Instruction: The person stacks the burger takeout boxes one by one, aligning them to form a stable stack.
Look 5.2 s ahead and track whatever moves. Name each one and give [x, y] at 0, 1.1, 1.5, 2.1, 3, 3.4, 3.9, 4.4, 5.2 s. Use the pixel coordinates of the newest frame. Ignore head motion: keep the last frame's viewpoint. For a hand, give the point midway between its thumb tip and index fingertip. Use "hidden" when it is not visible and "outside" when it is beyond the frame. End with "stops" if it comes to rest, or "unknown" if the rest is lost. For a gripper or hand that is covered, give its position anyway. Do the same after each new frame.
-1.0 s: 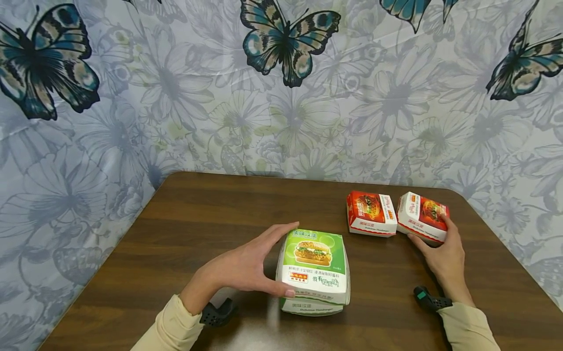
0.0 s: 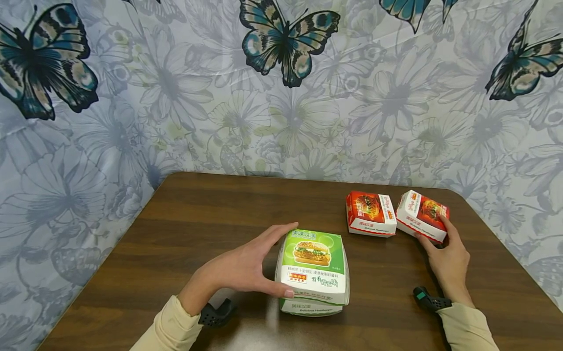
red and white burger box: [422, 217] [429, 216] [431, 216] [429, 214] [417, 208] [410, 206] [401, 205] [394, 205] [384, 207]
right hand: [434, 225] [441, 225] [442, 226] [442, 227] [432, 225] [425, 225] [416, 225] [411, 224] [405, 226]

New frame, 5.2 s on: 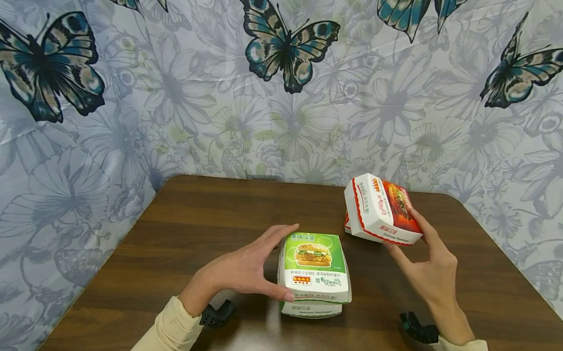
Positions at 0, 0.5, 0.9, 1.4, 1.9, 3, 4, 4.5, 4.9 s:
red and white burger box: [383, 210] [374, 215] [369, 220] [361, 226] [352, 232] [334, 244] [325, 248] [321, 248] [319, 249]
left hand: [296, 260] [296, 260] [296, 259] [296, 259] [296, 257] [296, 258] [293, 252] [291, 249] [286, 247]
right hand: [403, 228] [397, 235] [393, 239] [385, 243] [378, 247] [371, 258] [361, 270] [360, 276] [359, 277]

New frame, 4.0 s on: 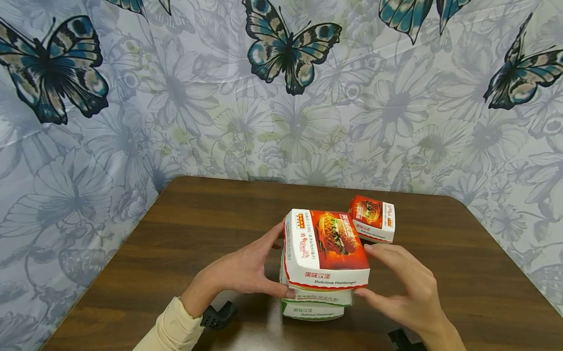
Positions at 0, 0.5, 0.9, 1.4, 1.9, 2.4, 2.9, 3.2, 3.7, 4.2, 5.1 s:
red and white burger box: [326, 250] [322, 249] [320, 250] [312, 253] [310, 254] [310, 254] [311, 256] [311, 255] [313, 249] stops
right hand: [363, 272] [361, 278] [360, 279] [360, 281] [362, 276] [370, 260] [380, 246] [387, 237] [394, 234] [393, 232] [388, 230]

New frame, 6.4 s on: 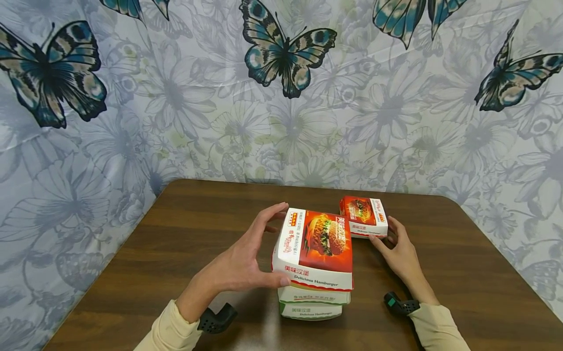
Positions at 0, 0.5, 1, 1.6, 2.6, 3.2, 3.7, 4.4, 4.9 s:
red and white burger box: [363, 217] [364, 218] [361, 218] [358, 217] [351, 214] stops
right hand: [383, 226] [381, 226] [380, 226] [370, 222] [359, 218] [357, 217] [357, 217] [360, 218] [363, 218]

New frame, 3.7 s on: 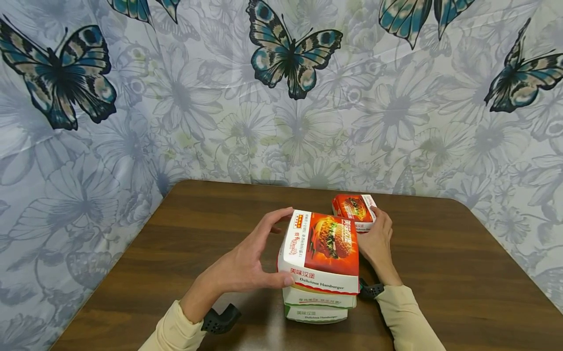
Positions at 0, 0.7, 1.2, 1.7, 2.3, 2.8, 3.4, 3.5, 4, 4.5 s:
red and white burger box: [355, 213] [355, 214] [357, 215] [355, 214] [357, 208] [359, 202] [360, 194] [361, 192] [365, 187] [368, 183]
right hand: [362, 219] [366, 219] [368, 220] [367, 218] [368, 211] [371, 204] [373, 196] [374, 195] [382, 190] [390, 187]

